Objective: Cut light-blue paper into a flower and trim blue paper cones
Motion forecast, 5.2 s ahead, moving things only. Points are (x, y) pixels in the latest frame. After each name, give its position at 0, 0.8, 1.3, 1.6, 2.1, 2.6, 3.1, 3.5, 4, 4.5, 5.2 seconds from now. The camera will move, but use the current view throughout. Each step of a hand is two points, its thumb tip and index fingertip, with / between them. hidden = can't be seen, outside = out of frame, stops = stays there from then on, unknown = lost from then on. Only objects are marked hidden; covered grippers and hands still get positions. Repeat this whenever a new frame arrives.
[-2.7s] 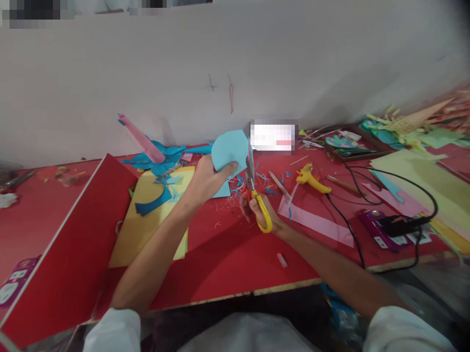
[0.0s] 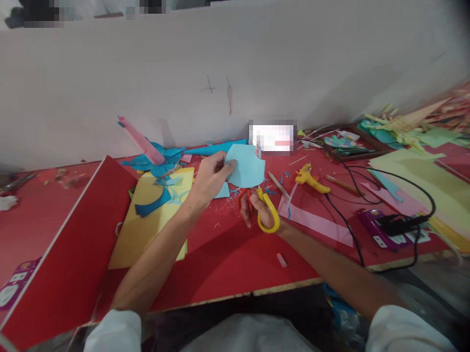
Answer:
rounded light-blue paper cutout: (245, 166) (248, 167) (249, 167) (238, 172) (240, 185) (240, 185) (246, 166) (224, 146) (222, 143) (221, 138) (230, 141)
scissors with yellow and red handles: (259, 187) (259, 186) (259, 185) (266, 180) (269, 181) (275, 179) (281, 176) (254, 183) (250, 185) stops
left hand: (240, 162)/(228, 171) (240, 163)/(227, 174) (240, 162)/(227, 173) (232, 165)/(220, 170) (236, 176)/(228, 180) (246, 177)/(234, 180) (253, 176)/(238, 181) (233, 155)/(226, 160) (233, 157)/(222, 163) (230, 156)/(220, 155) (239, 162)/(227, 166)
right hand: (249, 194)/(245, 208) (250, 193)/(247, 209) (250, 193)/(247, 208) (256, 191)/(249, 204) (247, 195)/(255, 203) unknown

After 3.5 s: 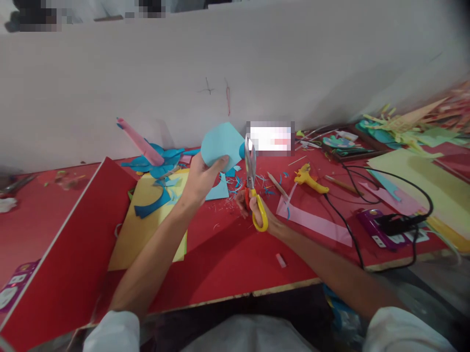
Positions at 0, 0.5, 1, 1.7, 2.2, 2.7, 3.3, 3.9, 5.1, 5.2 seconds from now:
rounded light-blue paper cutout: (222, 147) (220, 144) (219, 139) (227, 142) (230, 145) (231, 148) (232, 149) (233, 151) (236, 152) (237, 153)
left hand: (231, 156)/(224, 160) (231, 157)/(220, 163) (228, 157)/(218, 156) (236, 163)/(225, 167) (240, 165)/(224, 172) (245, 166)/(231, 175) (246, 166)/(235, 176) (248, 167)/(238, 178) (241, 160)/(230, 168) (242, 161)/(231, 169)
right hand: (251, 197)/(237, 201) (247, 200)/(238, 205) (243, 203)/(239, 208) (242, 205)/(238, 207) (243, 204)/(239, 205) (245, 203)/(241, 207) (246, 203)/(241, 210) (247, 203)/(241, 212) (250, 200)/(242, 210) (251, 199)/(242, 209)

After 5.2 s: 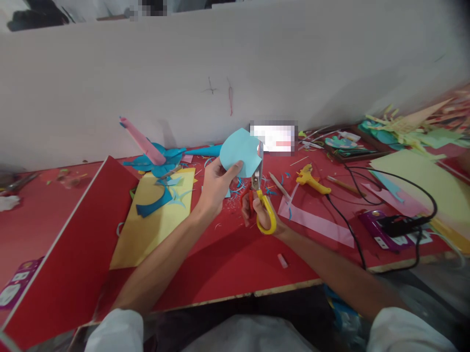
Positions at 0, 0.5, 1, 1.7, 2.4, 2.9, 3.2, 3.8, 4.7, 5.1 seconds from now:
rounded light-blue paper cutout: (240, 153) (239, 153) (239, 154) (240, 155) (242, 159) (239, 159) (236, 158) (242, 187) stops
scissors with yellow and red handles: (258, 185) (258, 185) (258, 184) (257, 184) (257, 185) (258, 184) (257, 182) (272, 177) (268, 176) (268, 176)
left hand: (245, 161)/(234, 169) (245, 160)/(233, 169) (245, 161)/(233, 171) (247, 161)/(236, 166) (238, 157)/(230, 159) (237, 156)/(231, 158) (232, 152)/(228, 155) (240, 172)/(249, 171) (237, 187)/(231, 194) (237, 188)/(231, 195)
right hand: (254, 199)/(244, 209) (253, 199)/(246, 211) (253, 197)/(249, 213) (253, 196)/(248, 211) (253, 197)/(249, 210) (256, 197)/(248, 208) (255, 196)/(247, 207) (254, 187)/(256, 202) (250, 184)/(254, 193) (249, 184)/(255, 197)

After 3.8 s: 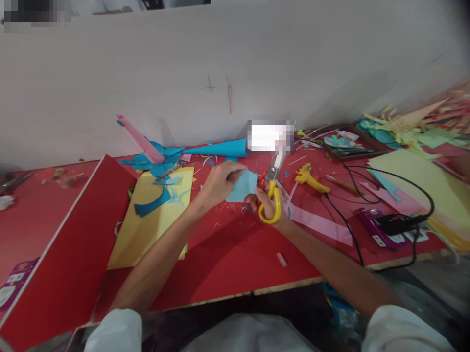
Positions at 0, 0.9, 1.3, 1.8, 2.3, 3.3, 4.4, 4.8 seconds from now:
scissors with yellow and red handles: (272, 176) (267, 175) (267, 175) (263, 183) (262, 189) (263, 191) (257, 188) (257, 189)
left hand: (240, 171)/(248, 170) (236, 186)/(230, 193) (236, 186)/(230, 194) (237, 188)/(230, 200) (230, 184)/(228, 205) (234, 185)/(234, 202) (231, 184)/(229, 200) (230, 184)/(228, 203)
right hand: (253, 186)/(256, 201) (250, 183)/(253, 192) (248, 183)/(255, 196) (245, 191)/(249, 202) (245, 193)/(252, 203) (246, 194)/(258, 203) (246, 191)/(255, 200) (246, 191)/(255, 200)

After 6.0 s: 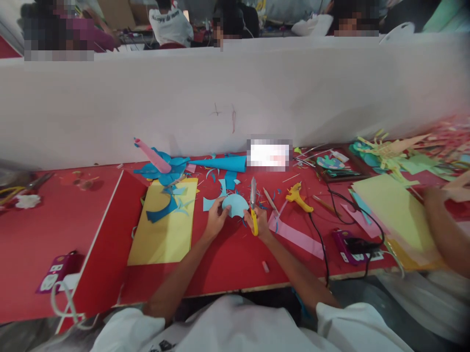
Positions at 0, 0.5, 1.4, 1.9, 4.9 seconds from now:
rounded light-blue paper cutout: (235, 205) (234, 200) (234, 199) (230, 189) (234, 179)
scissors with yellow and red handles: (253, 206) (258, 199) (253, 193) hidden (247, 200)
left hand: (231, 205)/(228, 200) (226, 198)/(225, 192) (234, 200)/(225, 198) (234, 192)/(226, 186) (239, 186)/(231, 190)
right hand: (242, 209)/(249, 217) (244, 203)/(246, 206) (241, 198)/(247, 205) unknown

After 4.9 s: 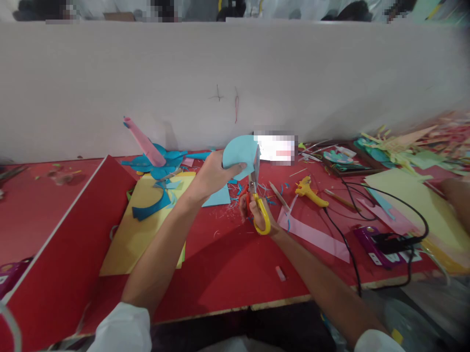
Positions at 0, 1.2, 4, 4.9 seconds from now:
rounded light-blue paper cutout: (240, 155) (241, 158) (248, 164) (246, 162)
left hand: (246, 165)/(236, 170) (238, 156)/(232, 159) (247, 167)/(242, 153) (244, 158)/(240, 153)
right hand: (249, 201)/(242, 210) (261, 198)/(243, 213) stops

